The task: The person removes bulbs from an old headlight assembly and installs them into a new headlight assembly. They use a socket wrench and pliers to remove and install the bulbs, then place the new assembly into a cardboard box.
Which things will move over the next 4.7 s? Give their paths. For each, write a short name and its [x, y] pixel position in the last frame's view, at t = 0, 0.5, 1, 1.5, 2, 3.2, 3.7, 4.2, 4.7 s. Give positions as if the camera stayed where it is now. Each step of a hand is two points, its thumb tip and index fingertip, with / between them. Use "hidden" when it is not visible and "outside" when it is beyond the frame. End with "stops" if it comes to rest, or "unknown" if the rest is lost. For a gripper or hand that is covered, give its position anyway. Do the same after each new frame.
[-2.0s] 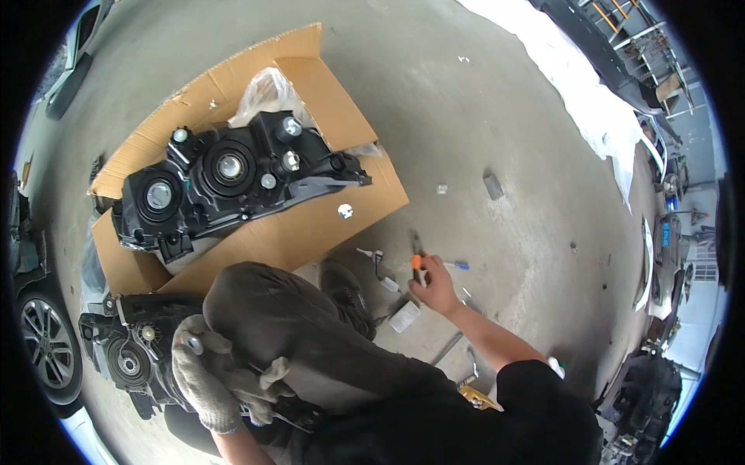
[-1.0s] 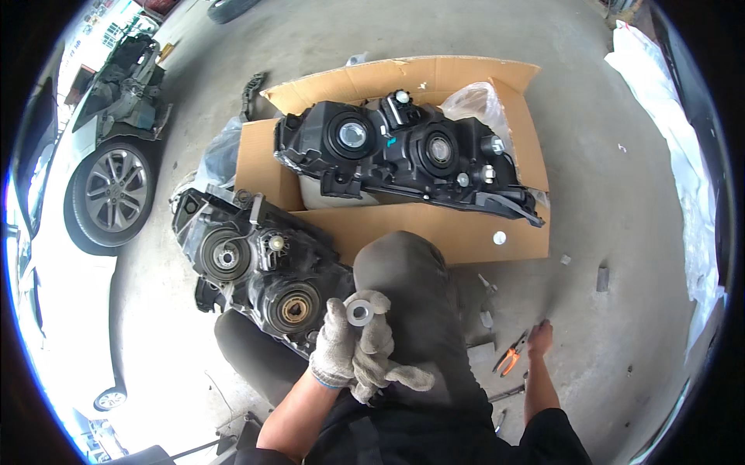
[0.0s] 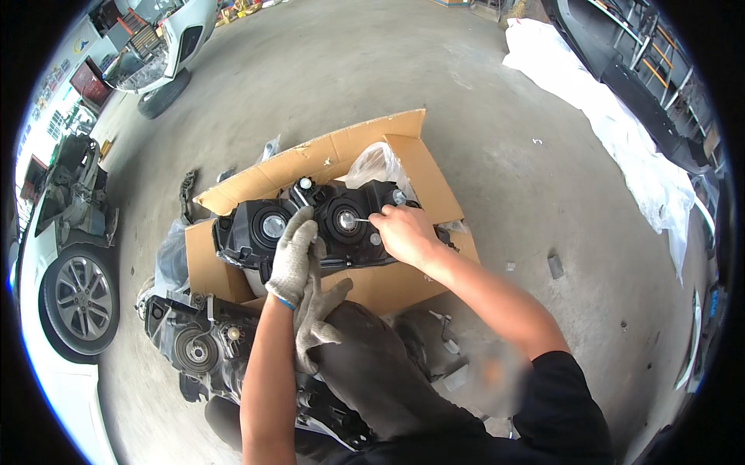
round silver foil cap: [346, 221] [346, 221] [346, 221] [346, 221] [348, 221] [349, 219] [378, 241] [421, 289] [426, 291]
left hand: [312, 226]/[313, 212] [319, 228]/[318, 212] [319, 228]/[318, 212] [319, 229]/[319, 212] [316, 228]/[318, 211] [314, 229]/[316, 212] [317, 229]/[319, 214] [314, 240]/[324, 240] [314, 244]/[322, 245]
right hand: [385, 230]/[382, 225] [383, 229]/[379, 223] [371, 229]/[373, 223] [361, 220]/[363, 204] [373, 221]/[386, 225] [351, 209]/[363, 220] [377, 242]/[396, 241] [423, 294]/[426, 294] [413, 294]/[416, 300]

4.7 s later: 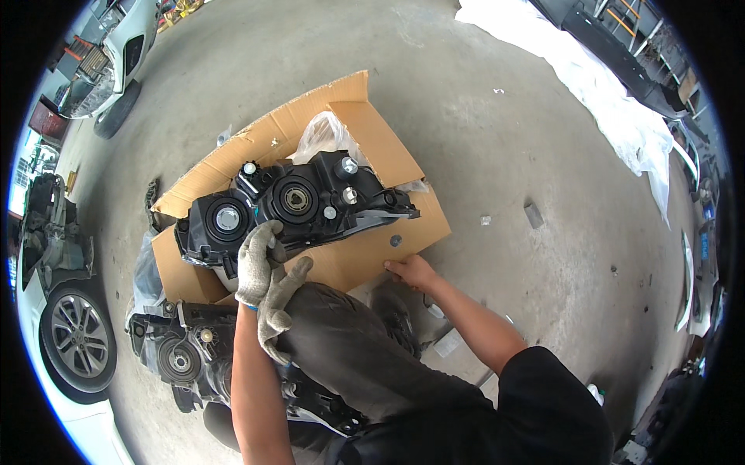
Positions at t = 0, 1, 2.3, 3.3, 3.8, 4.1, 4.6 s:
blue-handled screwdriver: hidden [398, 295] [353, 308] [366, 313] [473, 287] [451, 281] [451, 281]
metal bulb adapter ring: hidden hidden hidden hidden [309, 391] [305, 405] [291, 404]
round silver foil cap: [393, 259] [405, 263] [415, 255] stops
LED headlight bulb with cable: [423, 285] [423, 285] [423, 285] [423, 285] [423, 285] [421, 286] [418, 305]
loose grey work glove: [279, 302] [313, 346] [370, 382] [382, 370] [343, 427] [341, 429] [331, 427]
left hand: [268, 229]/[278, 229] [321, 295]/[313, 295] [367, 329]/[359, 331] [380, 335]/[368, 335] [310, 400]/[322, 377] [283, 409]/[321, 389] [268, 415]/[299, 389]
right hand: [385, 263]/[390, 268] [393, 275]/[374, 288] [416, 251]/[416, 261] [374, 312]/[359, 311] [467, 275]/[470, 282] [426, 286]/[441, 272] [427, 310]/[432, 293]

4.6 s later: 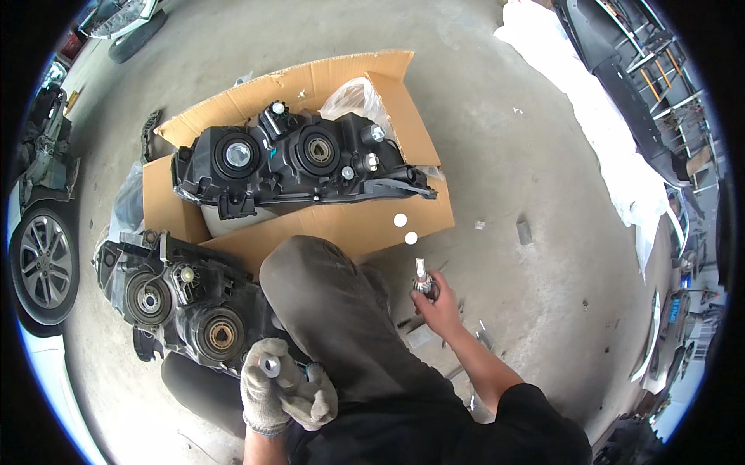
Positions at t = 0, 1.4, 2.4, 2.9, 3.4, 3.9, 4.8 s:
metal bulb adapter ring: [270, 366] [281, 383] [260, 370] [264, 372] [266, 363] stops
LED headlight bulb with cable: [424, 280] [213, 407] [219, 386] [242, 379] [196, 380] [164, 388] [237, 373]
left hand: [246, 375]/[280, 351] [289, 403]/[276, 359] [224, 375]/[276, 353] [236, 366]/[286, 366] [230, 360]/[290, 349] [243, 360]/[285, 352] [233, 362]/[285, 362]
right hand: [413, 295]/[420, 279] [329, 369]/[284, 363] [347, 357]/[302, 342] [336, 364]/[296, 346] [342, 349]/[297, 325] [339, 351]/[295, 323] [336, 357]/[294, 333]

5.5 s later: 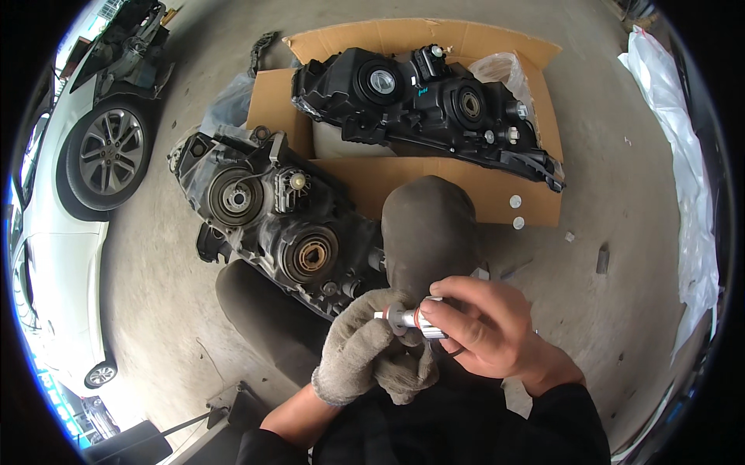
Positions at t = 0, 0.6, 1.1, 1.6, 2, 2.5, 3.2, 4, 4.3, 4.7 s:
metal bulb adapter ring: [395, 317] [400, 318] [405, 318] [403, 320] [408, 322] [407, 327] [411, 333] [414, 341] [414, 344] [420, 342]
LED headlight bulb with cable: [426, 320] [426, 320] [425, 314] [420, 319] [425, 322] [421, 331] [429, 333] [434, 344] [431, 345] [437, 340]
loose grey work glove: [406, 372] [410, 373] [417, 369] [416, 369] [418, 371] [409, 377] [405, 373] [399, 382] [400, 387] [406, 387]
left hand: [381, 320]/[404, 300] [394, 329]/[400, 292] [409, 340]/[396, 292] [409, 341]/[397, 296] [418, 344]/[408, 302] [404, 333]/[410, 320] [426, 356]/[418, 310] [420, 339]/[421, 340] [428, 366]/[426, 335] [435, 366]/[426, 342]
right hand: [440, 327]/[421, 302] [441, 327]/[420, 298] [439, 331]/[428, 283] [431, 339]/[422, 288] [430, 342]/[429, 295] [433, 338]/[424, 306] [434, 344]/[428, 309] [447, 337]/[426, 326] [445, 342]/[426, 326] [445, 346]/[434, 324]

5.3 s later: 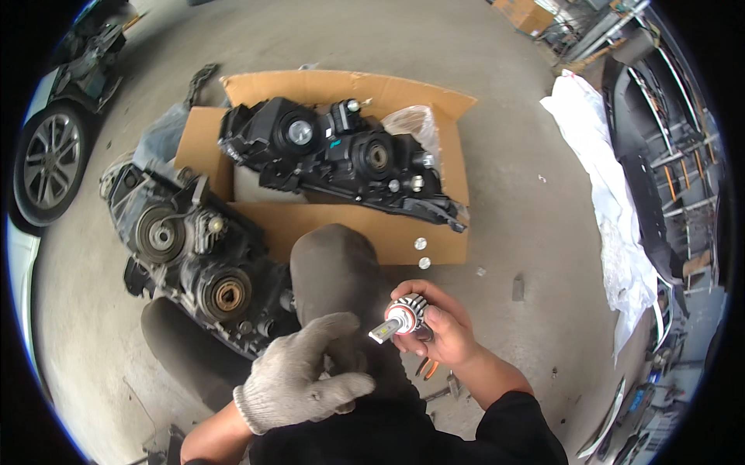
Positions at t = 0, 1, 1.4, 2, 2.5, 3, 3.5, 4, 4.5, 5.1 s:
metal bulb adapter ring: [399, 320] [405, 151] [399, 154] [380, 158] hidden hidden hidden hidden hidden hidden
LED headlight bulb with cable: [405, 316] [419, 149] [409, 151] [390, 153] stops
dusty old headlight assembly: [196, 258] [196, 258] [196, 258] [196, 258] [196, 258] [196, 258] [196, 258] [206, 258] [211, 235] [250, 161]
loose grey work glove: [343, 378] [331, 380] [330, 381] [320, 366] [310, 287] [306, 256] [296, 277] [158, 276] [164, 283] [161, 324]
left hand: [365, 379]/[344, 325] [335, 325]/[338, 318] [333, 324]/[340, 319] [310, 288]/[317, 278] [290, 186]/[288, 187] [285, 170]/[282, 190] [270, 184]/[259, 181] [142, 273]/[148, 272] [171, 262]/[175, 272] [112, 231]/[152, 191]
right hand: [433, 309]/[393, 295] [413, 149]/[409, 148] [410, 154]/[406, 148] [385, 162]/[394, 150] [386, 160]/[397, 146] [387, 160]/[398, 144] [368, 185]/[405, 141] [198, 242]/[227, 214] [222, 205]/[244, 200] [308, 161]/[287, 171]

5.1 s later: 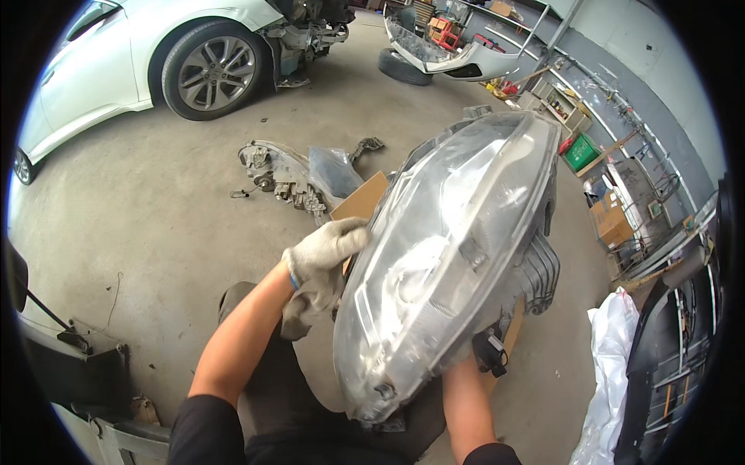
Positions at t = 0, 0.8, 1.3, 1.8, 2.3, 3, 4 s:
dusty old headlight assembly: [445, 262] [479, 273] [351, 281] [291, 307] [274, 309] [325, 323] [325, 323]
loose grey work glove: [311, 302] [315, 349] [298, 323] hidden hidden [383, 313] [395, 328]
left hand: [368, 229]/[372, 222] [389, 289]/[378, 242] [317, 253]/[332, 256] [270, 303]/[273, 299] [272, 328]/[274, 330] [396, 273]/[397, 276] [431, 310]/[430, 311]
right hand: [454, 281]/[433, 277] [469, 312]/[449, 308] [398, 264]/[391, 270] [310, 271]/[325, 279] [277, 290]/[288, 287] [505, 341]/[514, 339] [471, 348]/[469, 345]

